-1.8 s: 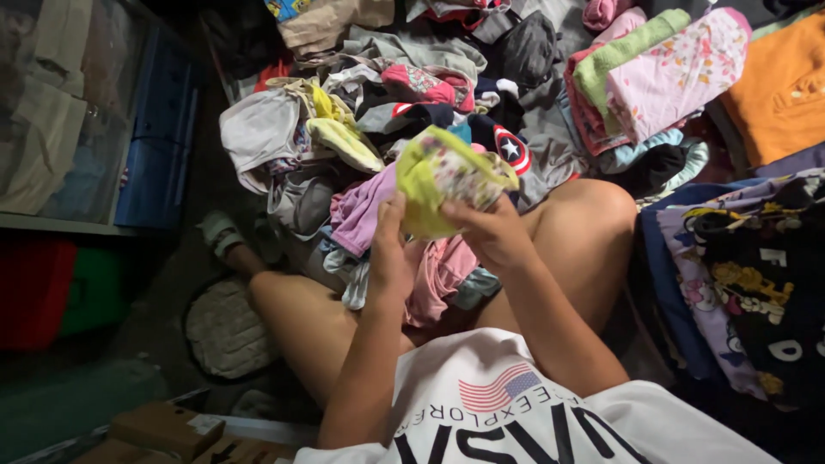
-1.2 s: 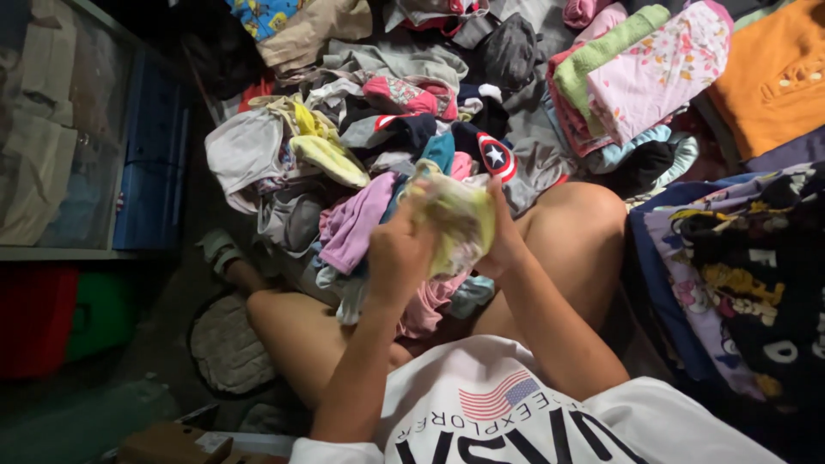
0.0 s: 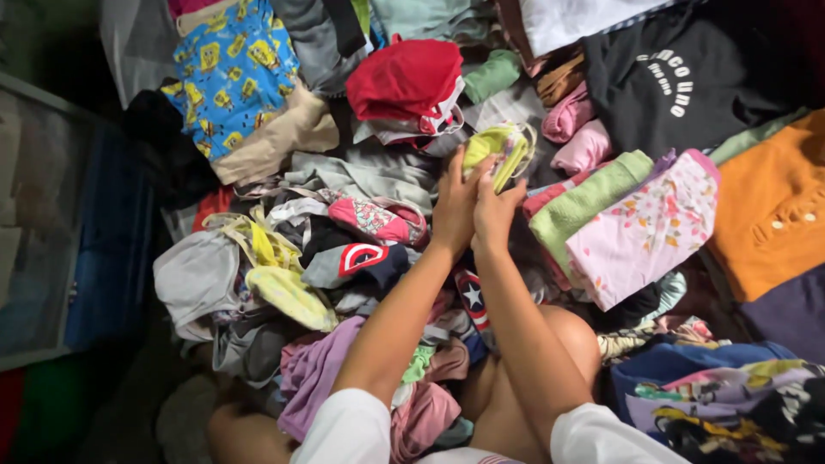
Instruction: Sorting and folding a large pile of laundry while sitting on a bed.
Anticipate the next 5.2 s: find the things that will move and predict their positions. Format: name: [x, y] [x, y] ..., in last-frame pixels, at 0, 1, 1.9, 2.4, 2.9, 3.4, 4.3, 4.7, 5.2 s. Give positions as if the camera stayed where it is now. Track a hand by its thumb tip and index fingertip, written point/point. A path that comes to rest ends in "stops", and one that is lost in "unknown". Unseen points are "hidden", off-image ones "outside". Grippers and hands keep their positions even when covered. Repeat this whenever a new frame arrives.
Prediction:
yellow-green floral bra: [500, 152] [473, 180] stops
pale yellow bra: [284, 286] [264, 309] outside outside outside outside outside outside outside
left hand: [484, 188]/[493, 156] [316, 365]/[284, 349] outside outside outside outside outside outside outside
right hand: [487, 175]/[523, 174] [346, 330]/[338, 318] outside outside outside outside [430, 463]/[416, 450] [470, 419]/[435, 386] [495, 419]/[482, 380]

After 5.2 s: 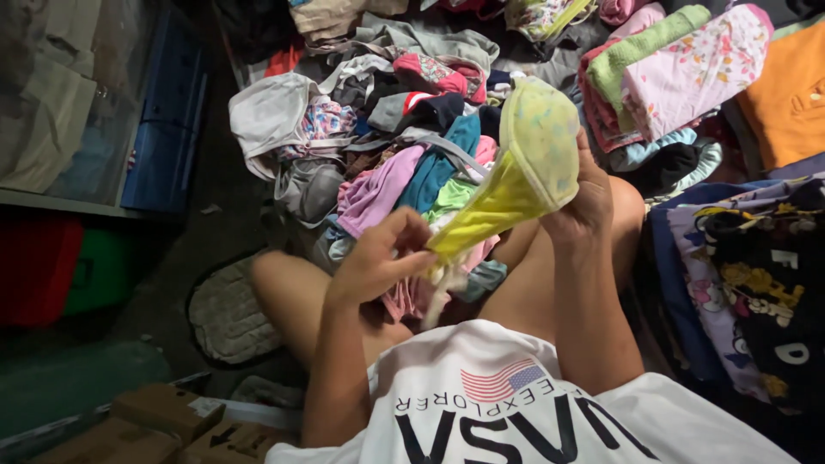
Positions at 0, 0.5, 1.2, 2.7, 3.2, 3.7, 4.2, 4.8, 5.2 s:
pale yellow bra: [528, 161] [451, 201] [460, 192] [573, 14] [571, 4] [545, 9] stops
pink floral bra: [438, 75] [438, 75] [438, 75] [438, 75] [515, 10] outside hidden [466, 305] [463, 269]
left hand: [433, 259]/[430, 241] [423, 204]/[441, 178] [435, 168]/[447, 177] [484, 80]/[475, 48] [472, 111]/[480, 89] [467, 27]/[470, 16] [433, 145]/[435, 111] [485, 242]/[493, 217] [462, 235]/[480, 220]
right hand: [570, 137]/[562, 110] [485, 199]/[490, 172] [463, 219]/[460, 171] [574, 7]/outside outside [478, 69]/[473, 44] [525, 147]/[486, 116] [518, 171]/[521, 170] [501, 159]/[494, 165]

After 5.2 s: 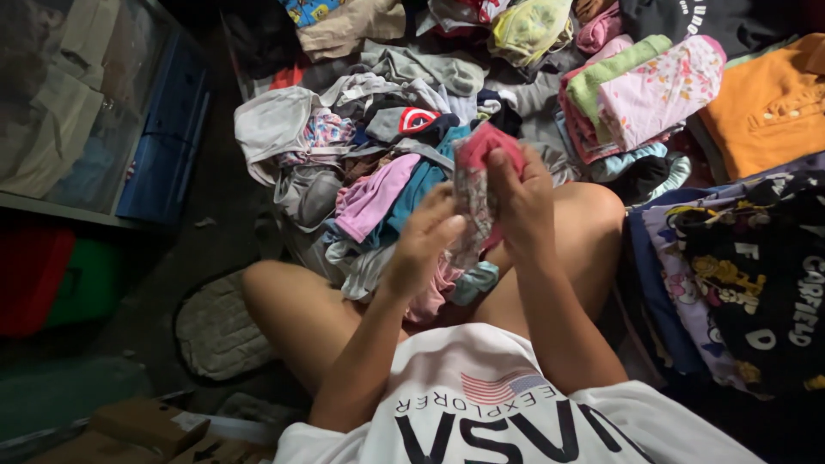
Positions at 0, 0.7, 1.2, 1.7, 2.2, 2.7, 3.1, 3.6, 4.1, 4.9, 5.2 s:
pink floral bra: [483, 184] [534, 161] [510, 172] [537, 167] [511, 181] [534, 174] [537, 178] [548, 173] [547, 173] [554, 172] [527, 204]
left hand: [459, 220]/[476, 208] [439, 270]/[429, 262] [469, 252]/[461, 237] [470, 273]/[478, 255] [460, 230]/[460, 215] [453, 260]/[451, 250] [458, 229]/[457, 219] [508, 270]/[502, 256] [516, 281]/[510, 267] [430, 308]/[426, 296] [406, 236]/[413, 220]
right hand: [496, 153]/[489, 160] [593, 109]/[577, 126] [557, 126]/[541, 142] [595, 120]/[579, 139] [554, 140]/[551, 157] [589, 124]/[573, 142] [588, 133]/[565, 145] [603, 129]/[575, 129] [606, 129]/[581, 140] [617, 120]/[604, 143] [577, 162]/[543, 145]

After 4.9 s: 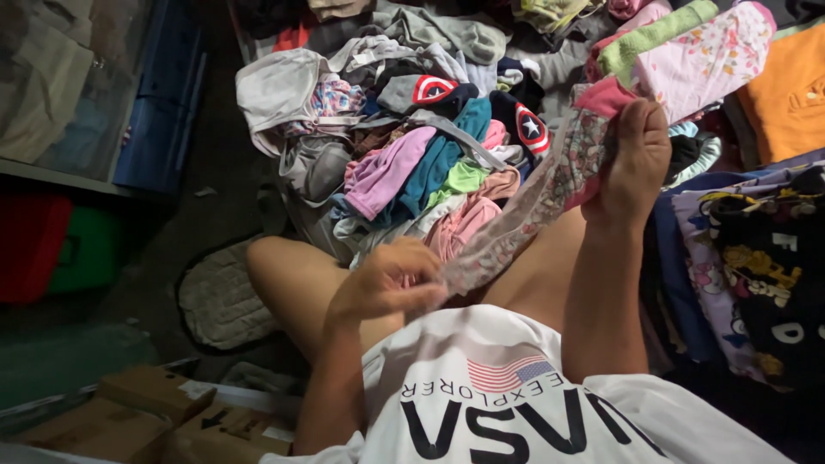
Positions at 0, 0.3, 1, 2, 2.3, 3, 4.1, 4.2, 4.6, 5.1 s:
pink floral bra: [574, 157] [545, 191] [442, 171] [540, 54] outside outside outside stops
light gray bra: [455, 67] [455, 67] [455, 67] [455, 67] [455, 67] [455, 67] [411, 98] [425, 120] [460, 170] [461, 141]
left hand: [436, 297]/[432, 285] [411, 221]/[419, 206] [416, 176]/[406, 162] [472, 97]/[486, 97] outside/[534, 16] outside [439, 132]/[430, 135] [441, 111]/[423, 105] [471, 164]/[474, 139] [460, 119]/[461, 87]
right hand: [643, 100]/[626, 125] [597, 146]/[561, 127] [480, 167]/[486, 175] [517, 108]/[533, 107] [569, 36]/[571, 25] [577, 20]/[583, 19] [455, 119]/[451, 101] [449, 124]/[443, 106] [460, 141]/[465, 80] [505, 133]/[539, 104]

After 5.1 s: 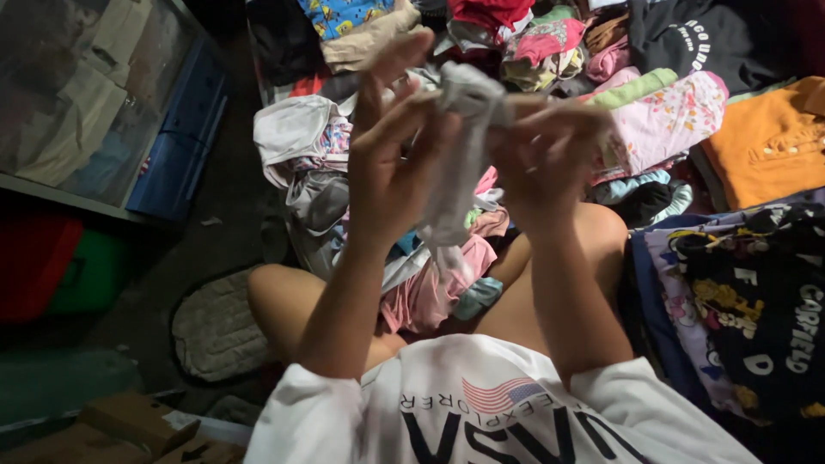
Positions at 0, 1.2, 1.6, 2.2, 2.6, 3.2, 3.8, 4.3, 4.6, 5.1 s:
light gray bra: [458, 148] [482, 175] [481, 203] [507, 200] [446, 236] [433, 222] [445, 196] [436, 234] [445, 223] [498, 116]
left hand: [458, 123]/[459, 98] [448, 213]/[442, 215] [431, 225]/[408, 238] [381, 267]/[381, 253] [411, 216]/[418, 198] [403, 187]/[422, 184] [446, 203]/[429, 196] [408, 190]/[424, 198] [417, 173]/[437, 184] [481, 69]/[478, 69]
right hand: [497, 146]/[526, 122] [526, 165]/[532, 169] [538, 162]/[520, 161] [547, 155]/[529, 144] [481, 210]/[484, 197] [451, 190]/[456, 183] [472, 196]/[443, 185] [444, 233]/[435, 212] [461, 213]/[449, 201] [517, 118]/[507, 106]

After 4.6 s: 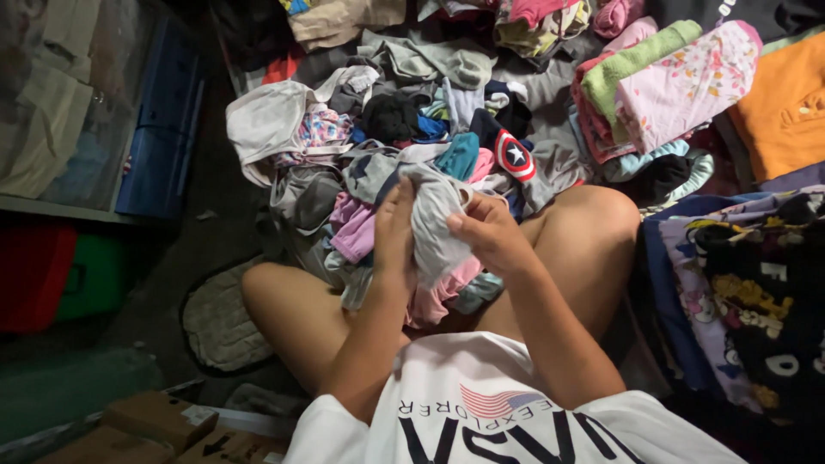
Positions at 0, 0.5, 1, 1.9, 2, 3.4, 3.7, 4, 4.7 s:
light gray bra: [438, 229] [486, 112] outside outside stops
white bra: [267, 122] [267, 122] [267, 122] [267, 122] [267, 122] [385, 169] [428, 200] [428, 212] [396, 203]
left hand: [403, 179]/[427, 187] [463, 59]/[461, 58] [520, 39]/[510, 10] [414, 39]/[419, 14] [343, 56]/[345, 30] [308, 173]/[243, 164] [384, 221]/[377, 160] [359, 203]/[374, 146] [317, 183]/[335, 184]
right hand: [453, 220]/[441, 205] [507, 113]/[496, 98] outside [547, 15]/outside [530, 34]/[547, 17] [461, 214]/[457, 183] [476, 207]/[473, 164] [477, 203]/[465, 165] [472, 219]/[475, 190]

